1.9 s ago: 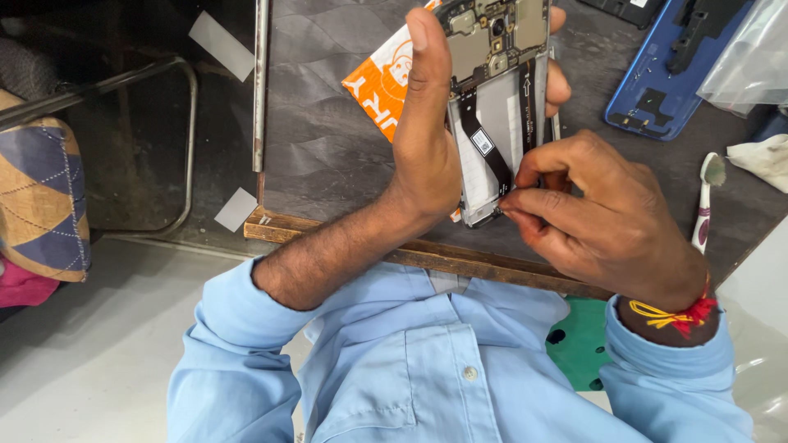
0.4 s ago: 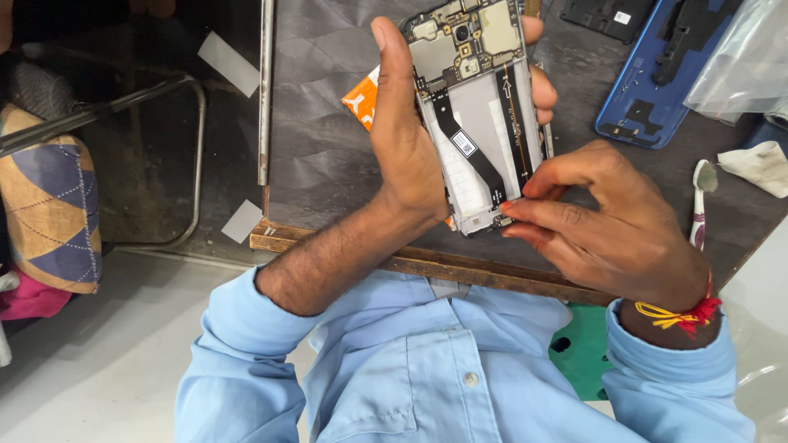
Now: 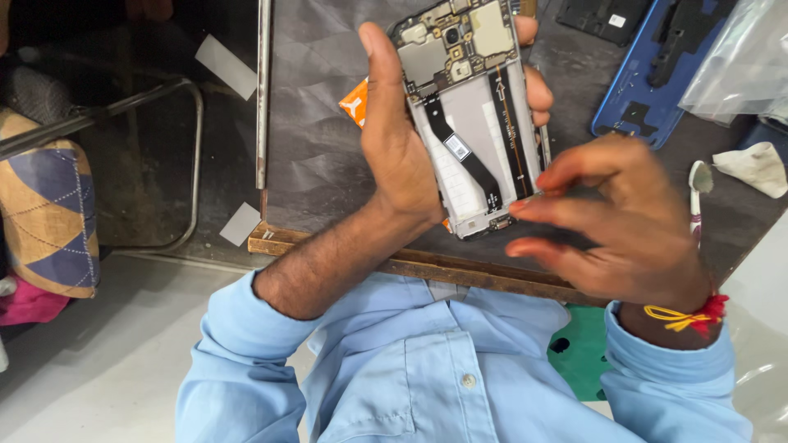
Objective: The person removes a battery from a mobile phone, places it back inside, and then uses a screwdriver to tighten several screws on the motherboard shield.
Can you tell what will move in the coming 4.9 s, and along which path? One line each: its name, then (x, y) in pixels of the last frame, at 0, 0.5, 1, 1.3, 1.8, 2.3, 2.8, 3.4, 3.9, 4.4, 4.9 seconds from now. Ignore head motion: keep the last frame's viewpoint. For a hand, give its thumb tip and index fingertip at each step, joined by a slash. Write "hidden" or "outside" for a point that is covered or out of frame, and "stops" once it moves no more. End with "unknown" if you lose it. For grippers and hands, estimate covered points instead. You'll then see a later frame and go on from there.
opened smartphone body: (469, 113) (459, 106) (456, 125) (446, 138) (439, 141) (437, 142) (437, 144) (441, 142) (444, 146) (451, 149) (443, 146)
left hand: (359, 40)/(516, 40) (331, 33)/(516, 21) (328, 33)/outside (409, 123)/(404, 37) (390, 153)/(401, 53) (385, 144)/(401, 49) (395, 159)/(398, 56) (407, 146)/(405, 58) (427, 127)/(425, 98) (426, 124)/(423, 102) (394, 89)/(384, 77)
right hand: (511, 249)/(524, 200) (541, 194)/(541, 142) (536, 195)/(525, 144) (522, 189)/(504, 146) (506, 182)/(496, 145) (500, 191)/(492, 148) (495, 200)/(491, 153) (561, 139)/(557, 112) (594, 97)/(595, 84) (524, 107)/(529, 82) (513, 83)/(519, 71)

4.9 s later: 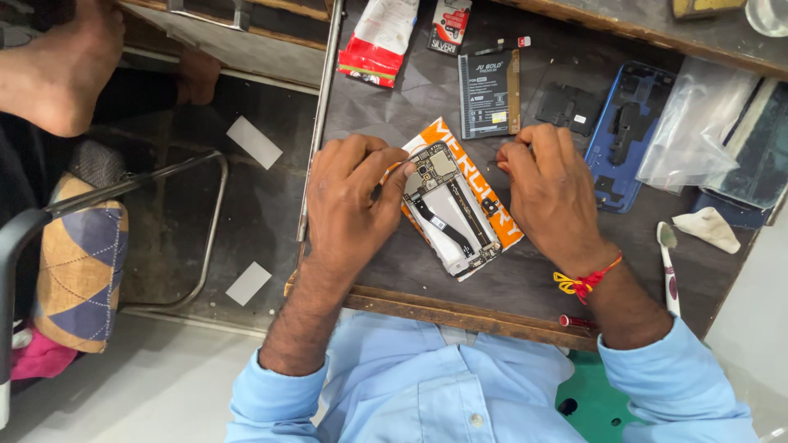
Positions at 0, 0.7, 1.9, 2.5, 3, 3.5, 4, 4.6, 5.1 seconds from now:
black phone battery: (489, 94) (489, 94) (489, 94) (489, 94) (489, 94) (489, 94) (485, 102) (533, 126) (525, 151)
left hand: (411, 167)/(404, 158) (409, 163)/(400, 153) (407, 163)/(399, 154) (409, 163)/(402, 154) (410, 166)/(403, 155) (410, 174)/(403, 164) (436, 195)/(435, 180) (439, 196)/(442, 178) (444, 196)/(446, 174)
right hand: (500, 163)/(504, 155) (493, 173)/(499, 163) (515, 181)/(519, 168) (511, 176)/(516, 168) (510, 186)/(515, 168) (495, 144)/(511, 49) (495, 151)/(499, 45) (524, 177)/(570, 71) (516, 201)/(567, 106)

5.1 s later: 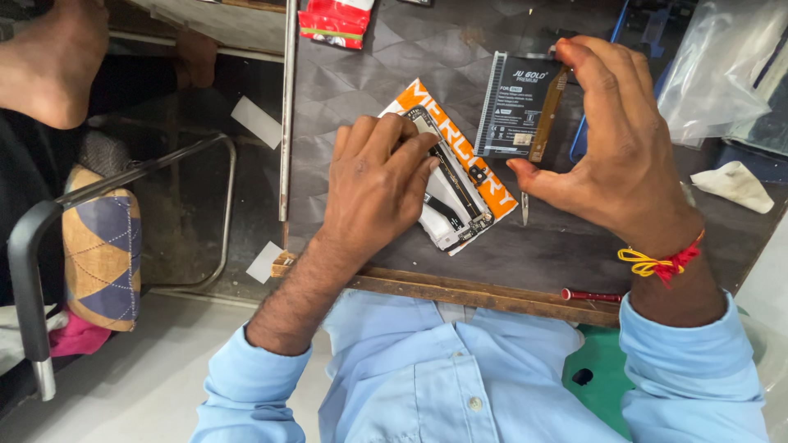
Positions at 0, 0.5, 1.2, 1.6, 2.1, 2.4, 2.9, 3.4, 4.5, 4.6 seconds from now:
black phone battery: (522, 107) (518, 112) (468, 152) (458, 158) (454, 162) (453, 166) (453, 169) (453, 170) (444, 181) (443, 183)
left hand: (435, 165)/(435, 140) (438, 174)/(436, 164) (443, 248)/(460, 230) (440, 249)/(455, 235) (396, 188)/(388, 165) (396, 181)/(387, 175) (394, 182)/(387, 180) (405, 183)/(395, 148) (454, 303)/(457, 291) (458, 307)/(461, 296)
right hand: (515, 165)/(565, 47) (512, 167)/(560, 50) (500, 199)/(464, 101) (499, 205)/(452, 112) (490, 206)/(450, 117) (488, 210)/(447, 120) (488, 212)/(447, 120) (486, 209)/(445, 121) (473, 220)/(434, 133) (472, 222)/(431, 136)

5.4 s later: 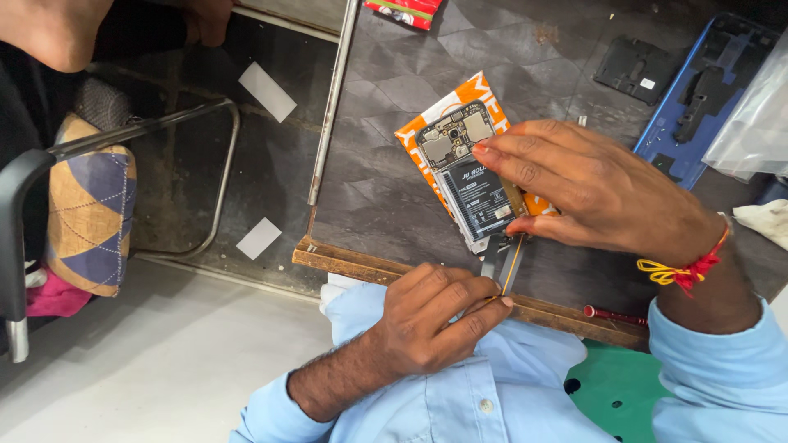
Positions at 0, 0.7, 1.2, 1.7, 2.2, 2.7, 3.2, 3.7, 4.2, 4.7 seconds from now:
left hand: (498, 301)/(507, 300) (477, 267)/(492, 261) (480, 188)/(473, 153) (478, 243)/(481, 220) (479, 243)/(487, 224) (491, 231)/(491, 215) (505, 240)/(493, 229) (505, 239)/(496, 230) (507, 235)/(495, 222) (487, 239)/(502, 220)
right hand: (513, 238)/(480, 153) (536, 207)/(520, 144) (529, 206)/(532, 177) (525, 232)/(526, 213) (533, 234)/(536, 219) (530, 230)/(539, 216) (537, 232)/(540, 217) (532, 235)/(544, 224) stops

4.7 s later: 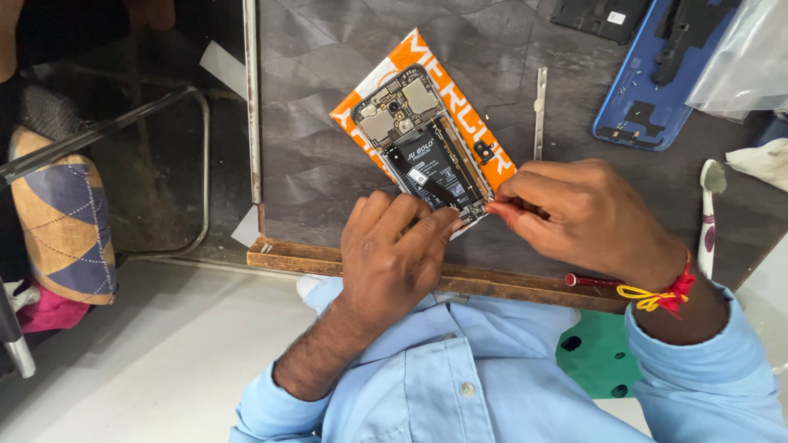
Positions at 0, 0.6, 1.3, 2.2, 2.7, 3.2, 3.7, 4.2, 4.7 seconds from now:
left hand: (445, 228)/(456, 208) (436, 210)/(429, 208) (437, 212)/(430, 210) (461, 238)/(455, 220) (455, 233)/(454, 226) (473, 247)/(458, 217) (459, 187)/(454, 153) (465, 174)/(443, 128) (463, 169)/(438, 119)
right hand: (497, 216)/(512, 204) (509, 205)/(520, 192) (482, 219)/(510, 208) (480, 218)/(508, 206) (478, 220)/(509, 206) (497, 222)/(509, 202) (494, 210)/(475, 180) (497, 209)/(480, 185) (497, 204)/(482, 184)

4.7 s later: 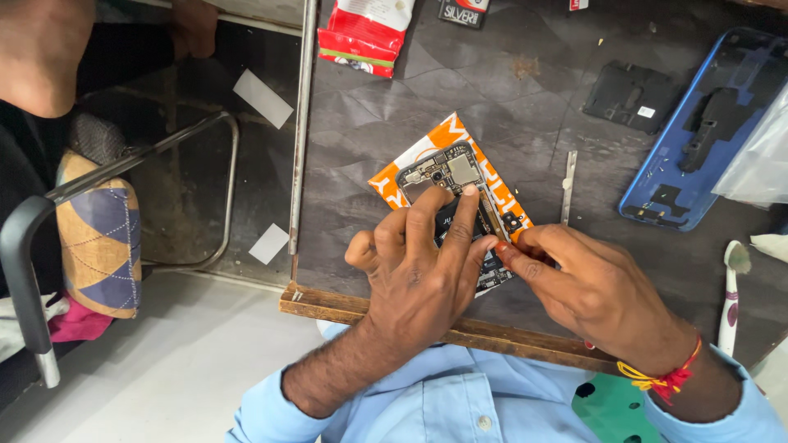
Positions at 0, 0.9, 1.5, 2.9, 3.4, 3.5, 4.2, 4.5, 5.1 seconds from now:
opened smartphone body: (458, 219) (458, 225) (450, 219) (439, 215) (438, 213) (437, 214) (447, 218) (454, 228) (456, 218)
left hand: (489, 238)/(469, 190) (464, 258)/(448, 215) (447, 250)/(454, 207) (427, 247)/(454, 212) (431, 246)/(456, 215) (434, 245)/(456, 215) (457, 253)/(429, 198) (474, 266)/(457, 209) (475, 276)/(477, 244)
right hand: (519, 270)/(506, 252) (524, 277)/(503, 255) (511, 278)/(496, 249) (490, 238)/(456, 196) (478, 234)/(452, 194) (476, 232)/(452, 194) (547, 256)/(565, 220) (550, 264)/(544, 234) (523, 265)/(514, 251)

